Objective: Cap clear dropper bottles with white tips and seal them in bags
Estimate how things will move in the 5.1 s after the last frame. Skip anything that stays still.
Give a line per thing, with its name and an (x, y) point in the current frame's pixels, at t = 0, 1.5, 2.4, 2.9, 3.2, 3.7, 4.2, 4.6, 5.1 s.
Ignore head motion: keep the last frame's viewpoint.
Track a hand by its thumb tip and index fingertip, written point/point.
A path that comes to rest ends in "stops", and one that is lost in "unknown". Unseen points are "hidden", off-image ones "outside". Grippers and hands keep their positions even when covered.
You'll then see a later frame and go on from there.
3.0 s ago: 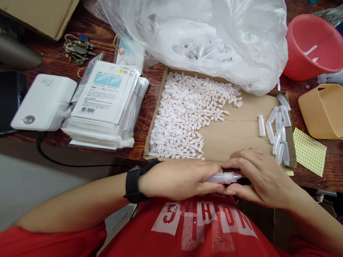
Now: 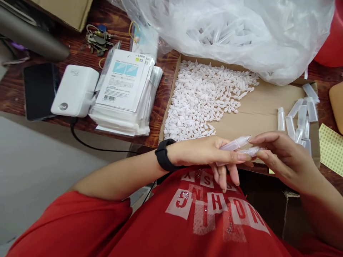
bunch of clear dropper bottles: (240, 147) (232, 156) (221, 120) (223, 124) (214, 122) (238, 122) (240, 118) (240, 115) (228, 136)
clear bag with printed card: (123, 80) (123, 80) (123, 80) (123, 80) (123, 80) (123, 80) (126, 82) (79, 50) (173, 59)
left hand: (263, 162)/(244, 175) (229, 156)/(239, 156) (252, 130)/(237, 132) (229, 103)/(237, 120) (231, 110)/(238, 126) (118, 76)/(98, 65) (116, 79)/(108, 69) (64, 36)/(73, 53) (163, 56)/(178, 54)
right hand: (255, 155)/(250, 144) (248, 153)/(244, 161) (282, 113)/(285, 98) (239, 148)/(241, 134) (228, 138)/(229, 127) (245, 132)/(250, 124) (246, 125)/(248, 118) (249, 124)/(250, 117) (237, 146)/(242, 136)

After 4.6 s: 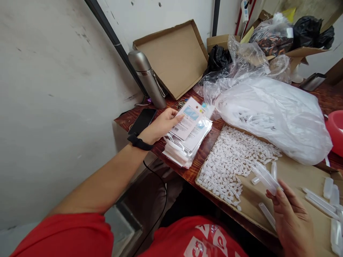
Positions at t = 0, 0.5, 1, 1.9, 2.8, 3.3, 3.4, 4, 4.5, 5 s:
bunch of clear dropper bottles: (266, 178) (256, 194) hidden hidden hidden hidden hidden hidden hidden hidden
clear bag with printed card: (187, 119) (238, 140) (254, 154) (257, 172) (252, 167) (244, 154) (249, 156) (258, 177) (258, 179) (263, 179)
white adhesive backing strip: hidden hidden hidden hidden (267, 209) (258, 203) (256, 202) (256, 215) (260, 218) (267, 225)
left hand: (189, 115)/(181, 117) (238, 141)/(242, 139) (261, 160)/(255, 156) (261, 178)/(262, 172) (247, 164)/(264, 172) (244, 158)/(254, 158) (246, 159)/(255, 161) (260, 183)/(263, 177) (259, 189)/(264, 180) (262, 190)/(246, 161)
right hand: (276, 189)/(276, 183) (266, 207)/(270, 199) (267, 197)/(269, 189) (261, 189)/(256, 176) (294, 209)/(297, 194) (272, 209)/(272, 201) (276, 211)/(279, 198) (268, 213)/(282, 188) (273, 207)/(275, 187) (276, 208)/(275, 200)

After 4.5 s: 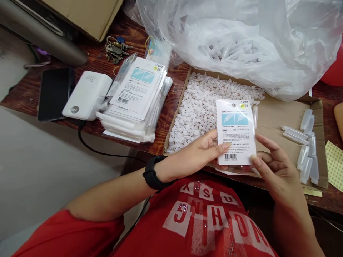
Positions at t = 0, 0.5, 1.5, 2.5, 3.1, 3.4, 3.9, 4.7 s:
clear bag with printed card: (236, 133) (243, 131) (240, 132) (243, 128) (237, 114) (238, 115) (234, 119) (243, 123)
white adhesive backing strip: (236, 173) (244, 175) (238, 167) hidden hidden hidden outside hidden
left hand: (235, 145)/(241, 133) (239, 144)/(222, 115) (240, 148)/(244, 134) (246, 143)/(242, 140) (238, 132)/(246, 128) (240, 133)/(247, 126) (231, 136)/(236, 131) (239, 143)/(247, 132)
right hand: (251, 157)/(255, 137) (254, 157)/(253, 149) (253, 165)/(251, 156) (227, 171)/(228, 167) (238, 155)/(235, 153) (237, 153)/(237, 151) outside (289, 135)/(285, 125)

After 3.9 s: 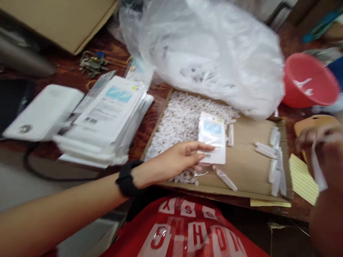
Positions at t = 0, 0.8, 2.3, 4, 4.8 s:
clear bag with printed card: (212, 138) (217, 144) (208, 185) (208, 183) (204, 181)
left hand: (208, 155)/(214, 150) (214, 164)/(221, 153) (199, 217)/(213, 193) (197, 206)/(208, 188) unknown
right hand: (326, 133)/(322, 137) (257, 155)/(252, 147) (203, 222)/(202, 224) (207, 253)/(194, 245) (201, 209)/(204, 214)

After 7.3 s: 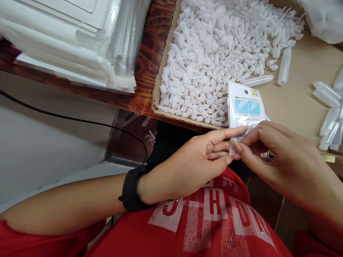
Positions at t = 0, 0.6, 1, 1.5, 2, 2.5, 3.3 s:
clear bag with printed card: (247, 116) (251, 124) (247, 128) (242, 139) (259, 189) (269, 193) (278, 195)
left hand: (242, 155)/(247, 128) (245, 148)/(241, 126) (241, 153)/(241, 134) (215, 149)/(214, 119) (279, 183)/(274, 171) (316, 192)/(296, 180) (336, 199)/(317, 177)
right hand: (239, 148)/(245, 152) (262, 173)/(282, 150) (267, 163)/(263, 170) (260, 176)/(262, 183) (292, 217)/(283, 212) (298, 200)/(283, 198) (305, 200)/(290, 199)

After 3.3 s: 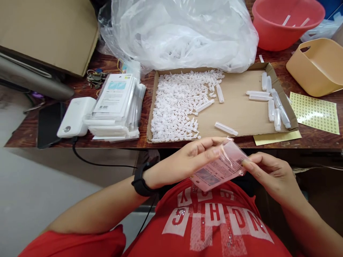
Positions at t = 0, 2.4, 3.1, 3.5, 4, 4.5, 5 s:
clear dropper bottle: (220, 94) (220, 94) (220, 94) (220, 94) (220, 94) (231, 89) (250, 98)
right hand: (241, 165)/(241, 171) (311, 197)/(308, 191) (316, 119)/(318, 121) (311, 117)/(315, 120) (304, 118)/(304, 119) (297, 119)/(290, 120) (278, 94)/(279, 92)

